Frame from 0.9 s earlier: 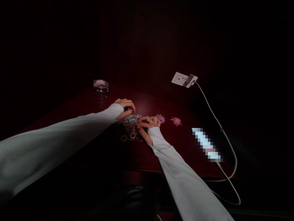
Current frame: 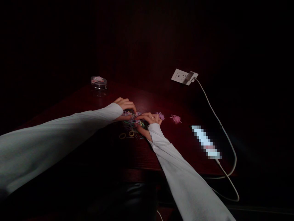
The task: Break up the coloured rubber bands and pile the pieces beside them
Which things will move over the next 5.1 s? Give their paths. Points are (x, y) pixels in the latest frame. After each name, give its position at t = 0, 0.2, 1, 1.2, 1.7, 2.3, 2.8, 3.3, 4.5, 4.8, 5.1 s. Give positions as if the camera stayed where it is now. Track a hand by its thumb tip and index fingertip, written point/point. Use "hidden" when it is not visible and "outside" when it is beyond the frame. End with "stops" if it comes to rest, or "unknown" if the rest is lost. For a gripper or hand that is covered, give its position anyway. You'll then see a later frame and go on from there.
purple rubber band piece: hidden hidden hidden hidden (138, 115) (138, 115) (140, 114) (141, 112) (148, 113) hidden hidden
left hand: (131, 115)/(135, 114) (130, 115)/(135, 114) (134, 114)/(136, 115) (135, 113)/(136, 115) (137, 112)/(135, 115) (137, 112)/(135, 116) (138, 114)/(135, 116) (137, 111)/(136, 116) (137, 117)/(134, 119) stops
right hand: (134, 123)/(134, 119) (135, 122)/(136, 125) (130, 128)/(129, 124) (132, 125)/(131, 125) (139, 116)/(138, 117) (139, 117)/(137, 117) (142, 113)/(140, 116) (143, 112)/(141, 114) (150, 115)/(149, 114) (149, 121)/(147, 127) (150, 125)/(146, 127)

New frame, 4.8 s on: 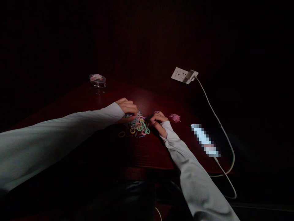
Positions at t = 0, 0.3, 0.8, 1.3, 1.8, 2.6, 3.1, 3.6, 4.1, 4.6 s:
purple rubber band piece: hidden hidden hidden (146, 126) (146, 124) (158, 113) hidden hidden hidden hidden
left hand: (137, 117)/(134, 118) (137, 117)/(134, 119) (137, 117)/(134, 119) (137, 117)/(134, 119) (137, 117)/(134, 119) (136, 111)/(135, 113) (137, 113)/(137, 112) (135, 112)/(132, 114) (137, 115)/(133, 117) (139, 128)/(131, 122)
right hand: (149, 120)/(147, 126) (150, 124)/(146, 126) (148, 127)/(146, 127) (146, 129)/(145, 128) (144, 123)/(147, 126) (157, 112)/(156, 114) (136, 125)/(135, 120) (137, 127)/(131, 125) (136, 125)/(134, 124) (136, 123)/(135, 123)

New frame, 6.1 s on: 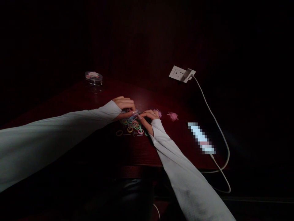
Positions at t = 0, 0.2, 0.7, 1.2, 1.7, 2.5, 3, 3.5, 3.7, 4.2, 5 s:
pink rubber band piece: (137, 114) (137, 114) (139, 113) (167, 110) hidden hidden hidden hidden hidden hidden hidden
right hand: (138, 117)/(136, 118) (138, 116)/(136, 118) (142, 113)/(140, 115) (166, 109)/(167, 112) (170, 107)/(165, 116) (148, 114)/(148, 115) (130, 121)/(133, 115) (137, 111)/(136, 113) (138, 110)/(136, 112) (138, 111)/(136, 112) (136, 113)/(133, 113)

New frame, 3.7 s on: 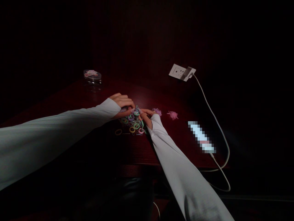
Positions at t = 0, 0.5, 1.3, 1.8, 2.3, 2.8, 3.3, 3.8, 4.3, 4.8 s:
purple rubber band piece: (137, 109) (137, 110) (136, 111) (137, 110) (146, 106) (155, 111) hidden hidden hidden hidden
left hand: (134, 109)/(133, 110) (134, 111)/(131, 113) (135, 108)/(133, 111) (133, 105)/(132, 109) (133, 106)/(133, 108) (123, 96)/(121, 100) (127, 101)/(124, 106) (114, 79)/(116, 91) (102, 71)/(107, 89) (103, 71)/(107, 89)
right hand: (137, 109)/(136, 111) (138, 109)/(136, 110) (135, 112)/(133, 112) (137, 109)/(136, 111) (147, 107)/(146, 109) (155, 109)/(155, 111) (139, 117)/(140, 115) (134, 114)/(133, 113) (95, 129)/(92, 118) (99, 123)/(99, 113)

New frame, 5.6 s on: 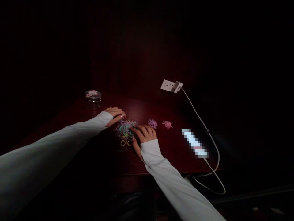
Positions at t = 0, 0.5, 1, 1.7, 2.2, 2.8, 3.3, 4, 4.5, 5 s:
heap of multicoloured rubber bands: (127, 131) (130, 132) (129, 136) (131, 137) (134, 138) (131, 136) (131, 135) (129, 133) (127, 132) (128, 134)
left hand: (123, 115)/(124, 118) (124, 128)/(130, 119) (125, 142)/(128, 123) (124, 142)/(125, 121) (129, 142)/(133, 126) (125, 135)/(123, 119) (123, 124)/(123, 116) (124, 114)/(127, 115) (125, 128)/(131, 122) (123, 126)/(130, 122)
right hand: (132, 137)/(130, 128) (133, 138)/(138, 126) (134, 139)/(136, 127) (130, 142)/(137, 125) (135, 139)/(139, 126) (138, 136)/(142, 124) (139, 137)/(141, 126) (126, 132)/(131, 121) (131, 130)/(136, 121) (130, 136)/(135, 125)

